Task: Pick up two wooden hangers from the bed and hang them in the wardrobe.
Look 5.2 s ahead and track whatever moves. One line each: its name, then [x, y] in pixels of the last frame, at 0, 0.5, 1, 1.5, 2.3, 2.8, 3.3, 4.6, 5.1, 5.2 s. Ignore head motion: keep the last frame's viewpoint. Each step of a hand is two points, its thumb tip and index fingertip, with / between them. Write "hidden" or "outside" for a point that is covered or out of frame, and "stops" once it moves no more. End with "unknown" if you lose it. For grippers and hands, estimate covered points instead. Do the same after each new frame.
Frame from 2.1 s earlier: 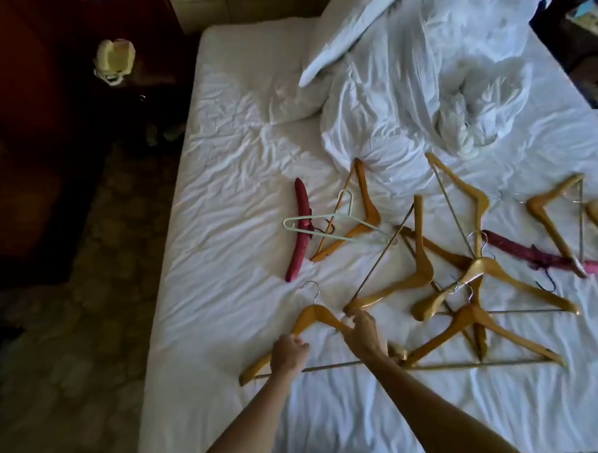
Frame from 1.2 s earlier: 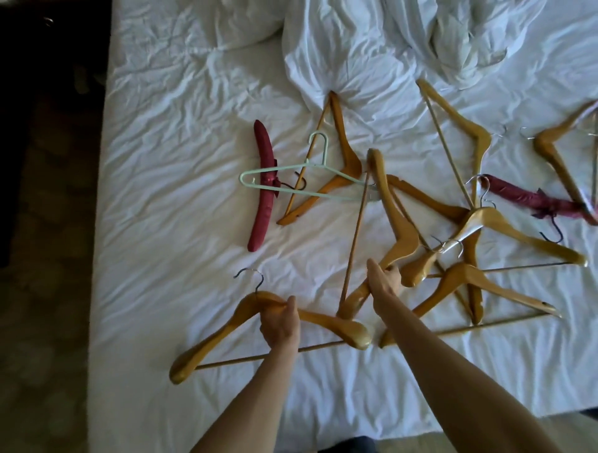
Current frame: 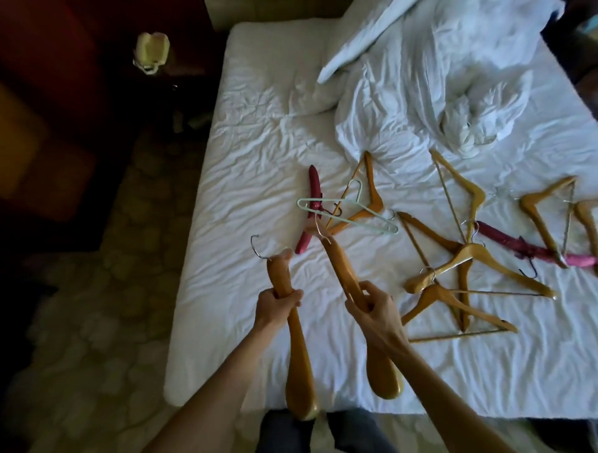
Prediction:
wide-shouldered wooden hanger: [281, 280] outside outside hidden hidden hidden hidden hidden hidden hidden
wide-shouldered wooden hanger: [344, 271] outside hidden hidden hidden hidden hidden hidden hidden hidden
left hand: [300, 292]/[298, 301] [91, 438]/[94, 447] outside unknown
right hand: [346, 303]/[351, 298] [120, 413]/[128, 405] outside unknown

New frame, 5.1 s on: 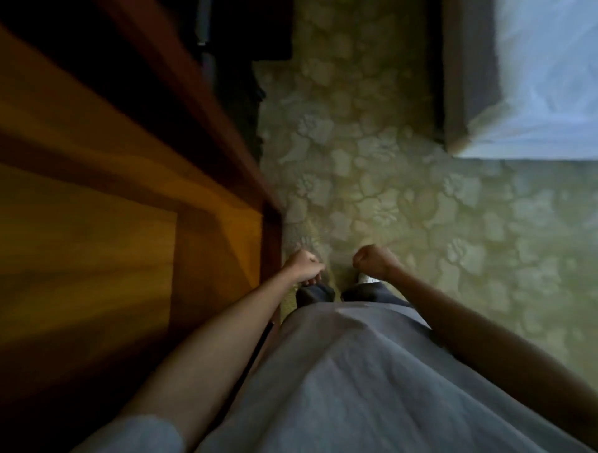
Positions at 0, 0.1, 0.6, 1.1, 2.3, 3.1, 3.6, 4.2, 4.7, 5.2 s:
left hand: [322, 268]/[320, 277] [346, 269]/[345, 279] [454, 256]/[460, 264] [491, 210]/[508, 210] outside outside outside outside outside outside
right hand: [356, 263]/[353, 269] [391, 279]/[388, 285] [521, 342]/[513, 348] outside outside outside outside outside outside outside

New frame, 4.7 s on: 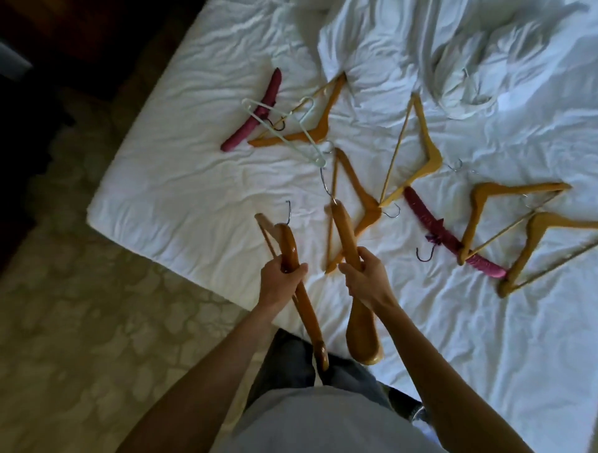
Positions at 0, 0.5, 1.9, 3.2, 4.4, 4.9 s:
slim reddish wooden hanger: [291, 257] [128, 318] outside outside hidden outside
wide-shouldered glossy wooden hanger: [348, 238] [175, 265] outside outside hidden hidden
left hand: [307, 263]/[301, 272] [137, 321]/[143, 332] outside outside unknown
right hand: [345, 263]/[344, 259] [162, 309]/[172, 309] outside outside unknown

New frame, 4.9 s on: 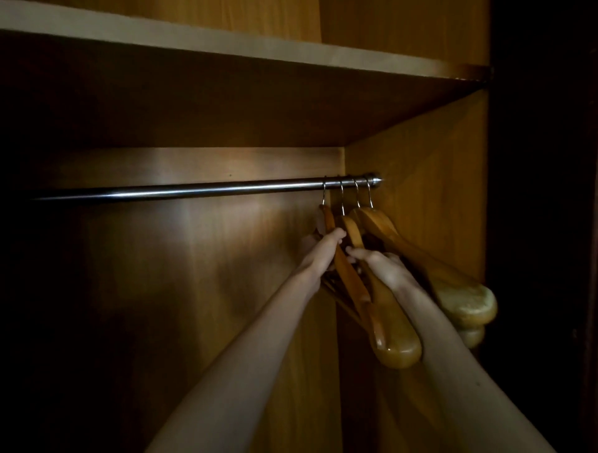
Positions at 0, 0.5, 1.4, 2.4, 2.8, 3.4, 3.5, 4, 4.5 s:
slim reddish wooden hanger: [341, 260] [330, 265] hidden hidden hidden hidden hidden hidden hidden
wide-shouldered glossy wooden hanger: [356, 239] [361, 277] hidden hidden hidden hidden hidden hidden hidden
left hand: [342, 231]/[346, 241] [312, 313]/[321, 325] outside unknown
right hand: [347, 247]/[343, 259] [390, 316]/[375, 318] unknown

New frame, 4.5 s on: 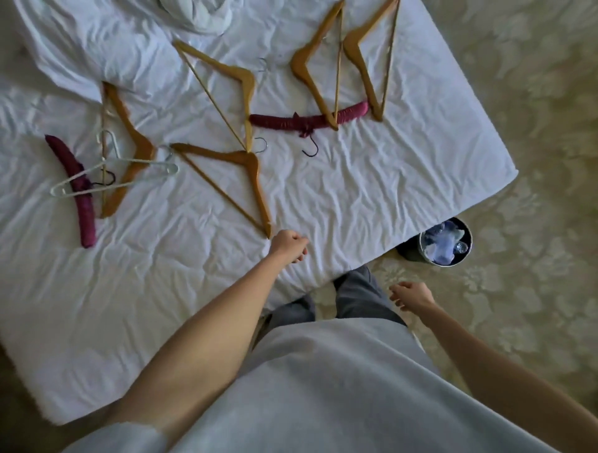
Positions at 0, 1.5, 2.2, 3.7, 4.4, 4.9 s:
slim notched wooden hanger: [299, 64] [300, 40] [218, 214] outside outside outside
slim notched light wooden hanger: [352, 44] [376, 15] [253, 157] outside outside outside
left hand: [304, 240]/[305, 249] [320, 51]/[323, 63] [247, 214]/[261, 223] outside outside outside
right hand: [395, 291]/[391, 296] [378, 58]/[379, 57] [268, 186]/[294, 197] outside outside unknown

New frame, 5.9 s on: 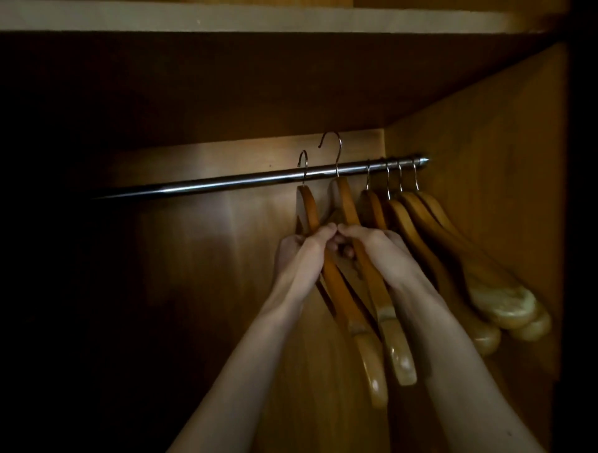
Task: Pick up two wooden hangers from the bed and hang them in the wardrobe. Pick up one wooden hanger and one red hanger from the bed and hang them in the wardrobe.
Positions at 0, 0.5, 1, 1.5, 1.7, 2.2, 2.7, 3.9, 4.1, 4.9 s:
slim notched wooden hanger: [322, 248] [340, 233] [352, 232] [355, 246] [355, 246] hidden hidden hidden hidden hidden
slim notched light wooden hanger: [360, 245] [364, 230] [371, 234] [375, 256] [375, 256] hidden hidden hidden hidden hidden
left hand: [331, 224]/[343, 245] [344, 206]/[355, 230] [360, 211]/[369, 230] [334, 306]/[351, 331] [379, 435]/outside outside unknown
right hand: [342, 225]/[333, 241] [350, 225]/[345, 237] [362, 223]/[364, 228] [390, 339]/[380, 337] [399, 437]/outside outside unknown

